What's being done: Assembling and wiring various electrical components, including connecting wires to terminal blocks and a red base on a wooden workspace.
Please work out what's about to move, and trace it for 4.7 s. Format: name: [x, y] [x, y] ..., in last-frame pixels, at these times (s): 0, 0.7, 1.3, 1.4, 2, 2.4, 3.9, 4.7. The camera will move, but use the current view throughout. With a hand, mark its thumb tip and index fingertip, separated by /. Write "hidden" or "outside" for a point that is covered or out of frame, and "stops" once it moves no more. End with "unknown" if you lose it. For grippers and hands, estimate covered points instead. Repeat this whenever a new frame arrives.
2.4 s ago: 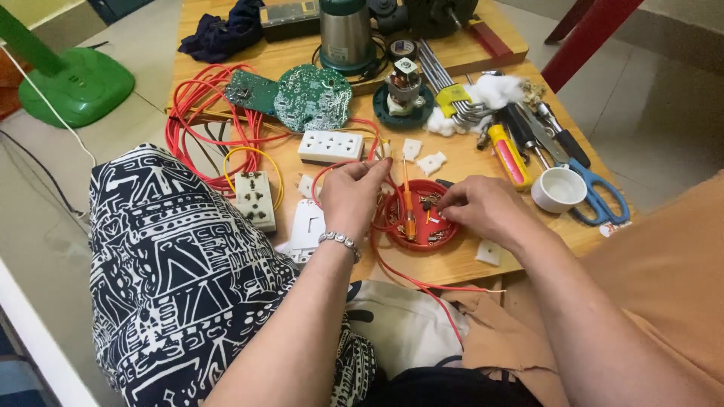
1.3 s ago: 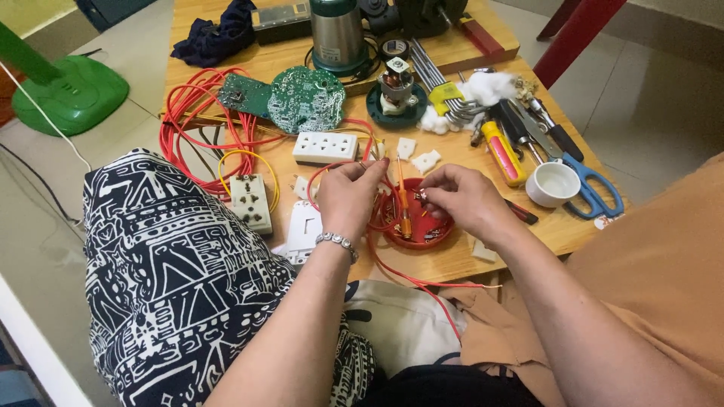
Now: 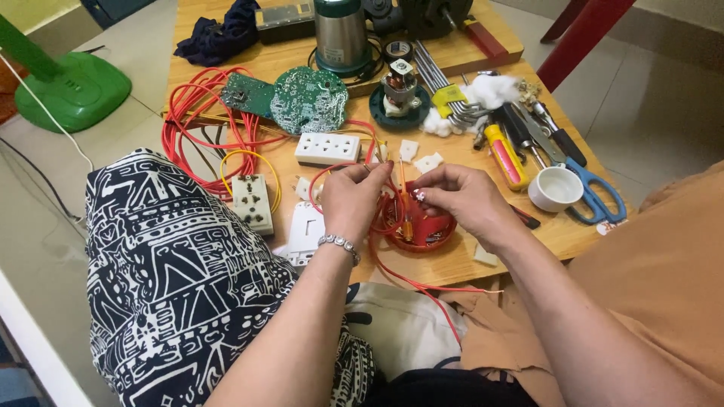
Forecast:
left hand: [391, 171]/[383, 173] [395, 171]/[386, 170] [396, 167]/[389, 168] [396, 167]/[388, 167] [393, 167]/[386, 169] [401, 171]/[396, 174] [406, 171]/[398, 175] [405, 166]/[395, 169]
right hand: [422, 198]/[420, 185] [422, 187]/[420, 177] [416, 194]/[416, 182] [416, 193]/[416, 183] [415, 195]/[412, 183] [415, 196]/[408, 185] [415, 191]/[419, 180] [411, 187]/[412, 178]

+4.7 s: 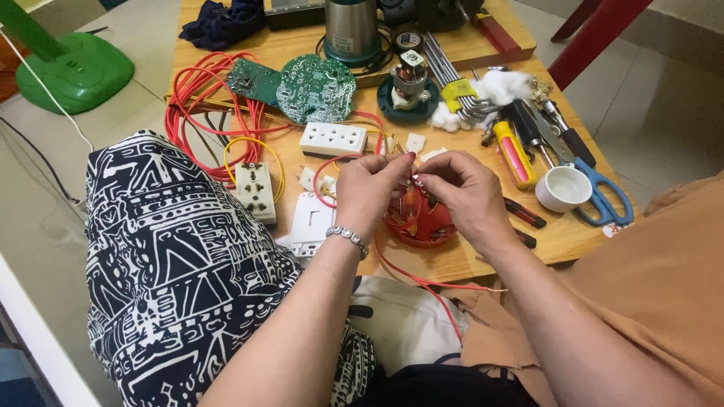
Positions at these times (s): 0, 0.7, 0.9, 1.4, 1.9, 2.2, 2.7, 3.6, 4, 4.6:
white two-pin plug body: [414, 173] [419, 172] [423, 172] [425, 174] [425, 174] [420, 173] [418, 169] [393, 156] stops
left hand: [413, 160]/[402, 163] [420, 161]/[413, 158] [424, 164]/[417, 158] [424, 166]/[419, 160] [428, 168]/[419, 163] [424, 166]/[417, 162] [423, 161]/[412, 157] [392, 144]/[384, 144] [387, 141]/[387, 149] [394, 136]/[381, 137]
right hand: [418, 182]/[419, 172] [416, 183]/[419, 168] [418, 187]/[420, 174] [422, 189]/[421, 186] [419, 188]/[418, 190] [415, 190]/[415, 195] [416, 185]/[411, 189] [429, 174]/[415, 168] [427, 169]/[415, 164] [427, 181]/[425, 179]

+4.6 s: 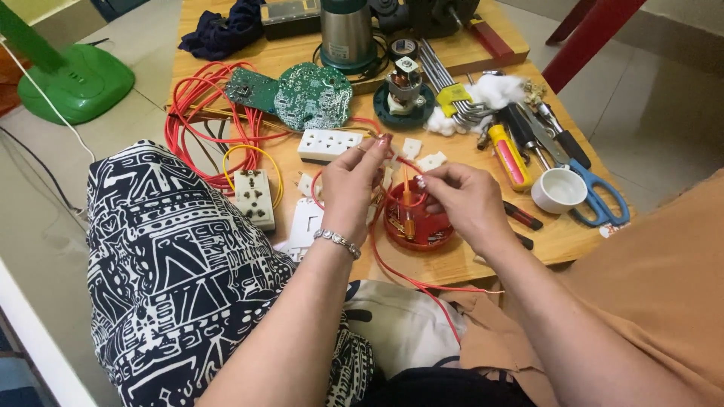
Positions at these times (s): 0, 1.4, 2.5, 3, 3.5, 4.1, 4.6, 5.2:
white two-pin plug body: [390, 155] [396, 161] [418, 172] [418, 171] [416, 172] [417, 171] [418, 172] [421, 177]
left hand: [389, 139]/[377, 140] [391, 145]/[388, 153] [423, 164]/[413, 162] [419, 161]/[411, 157] [421, 161]/[413, 158] [407, 163]/[407, 156] [408, 167]/[411, 159] [408, 171]/[413, 166]
right hand: [424, 183]/[422, 181] [419, 169]/[412, 173] [411, 184]/[411, 194] [411, 179]/[409, 193] [412, 180]/[407, 185] [418, 171]/[414, 178] [423, 164]/[423, 171] [424, 168]/[425, 162]

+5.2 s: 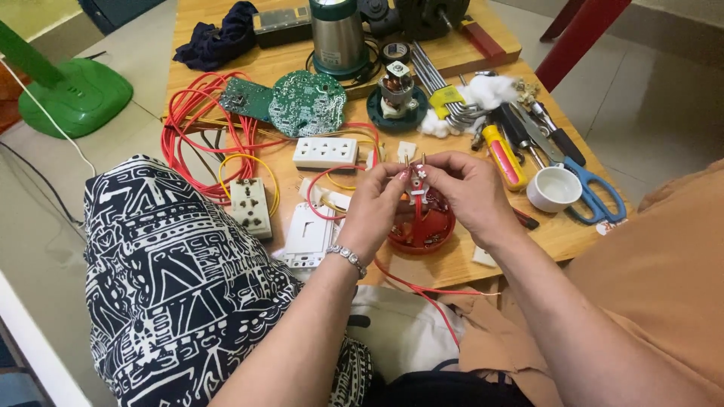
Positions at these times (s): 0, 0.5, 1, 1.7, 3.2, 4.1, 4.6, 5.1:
left hand: [403, 175]/[409, 171] [412, 170]/[413, 174] [414, 180]/[413, 176] [427, 195]/[420, 176] [421, 188]/[418, 185] [415, 183]/[413, 183] [405, 171]/[404, 175] [401, 171]/[399, 174]
right hand: [419, 172]/[420, 166] [419, 165]/[421, 161] [420, 166]/[421, 166] [436, 159]/[437, 160] [425, 160]/[427, 167] [426, 158]/[424, 169] [417, 171]/[421, 175] [406, 187]/[410, 195]

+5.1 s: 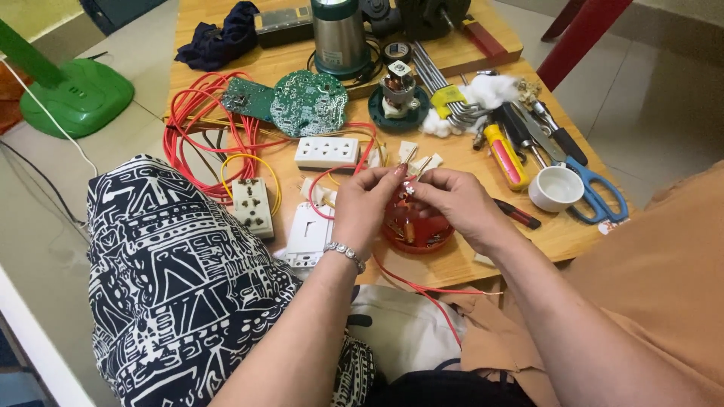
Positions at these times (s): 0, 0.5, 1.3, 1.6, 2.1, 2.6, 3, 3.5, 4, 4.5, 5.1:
white two-pin plug body: [409, 180] [413, 180] [411, 180] [410, 180] [403, 180] [406, 175] [407, 172] [372, 165] [377, 171] [368, 168] [351, 165]
left hand: [401, 171]/[399, 173] [404, 177]/[399, 177] [404, 168]/[402, 169] [403, 171]/[401, 169] [412, 174]/[408, 162] [421, 178]/[406, 159] [417, 180]/[409, 174] [383, 164]/[371, 166] [390, 177]/[385, 176] [380, 168]/[373, 167] [358, 157]/[357, 157]
right hand: [406, 187]/[410, 194] [409, 189]/[414, 200] [411, 189]/[416, 201] [410, 192]/[414, 203] [404, 202]/[407, 210] [408, 193]/[406, 199] [405, 196]/[403, 199] [456, 175]/[456, 167] [470, 180]/[444, 169] [469, 171]/[445, 152] [459, 171]/[438, 165]

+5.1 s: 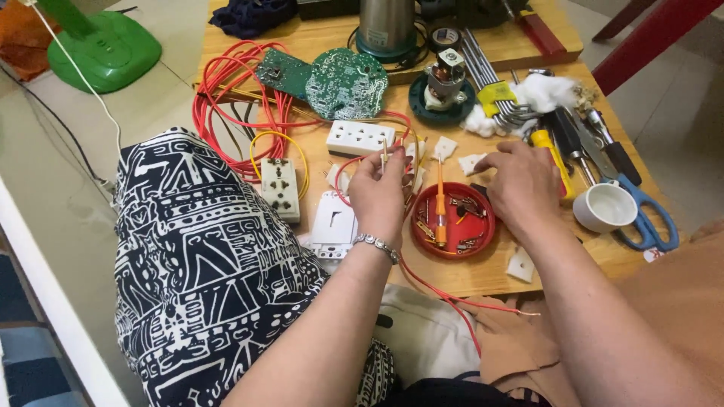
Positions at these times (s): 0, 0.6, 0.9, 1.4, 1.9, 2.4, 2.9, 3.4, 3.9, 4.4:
white two-pin plug body: [390, 162] [396, 168] [397, 167] [401, 168] [424, 174] [429, 173] [431, 175] [428, 172] stops
white plug cover half: [445, 148] [447, 153] [468, 156] [476, 162] [469, 150] [460, 162] [455, 176] [456, 165] [462, 161] [451, 170]
white plug cover half: [472, 163] hidden hidden hidden hidden hidden [521, 174] stops
left hand: [400, 154]/[396, 154] [411, 163]/[403, 162] [408, 164]/[402, 163] [414, 164]/[406, 164] [436, 188]/[419, 165] [441, 191]/[424, 161] [441, 189]/[425, 160] [438, 195]/[424, 159] [436, 193]/[415, 163] [437, 185]/[413, 163]
right hand: [500, 178]/[477, 170] [471, 174]/[459, 148] [484, 168]/[464, 168] [486, 177]/[490, 150] [480, 164]/[483, 144] [468, 183]/[473, 161] [459, 191]/[466, 171] [461, 186]/[465, 167] [467, 180]/[475, 162] [450, 182]/[450, 161]

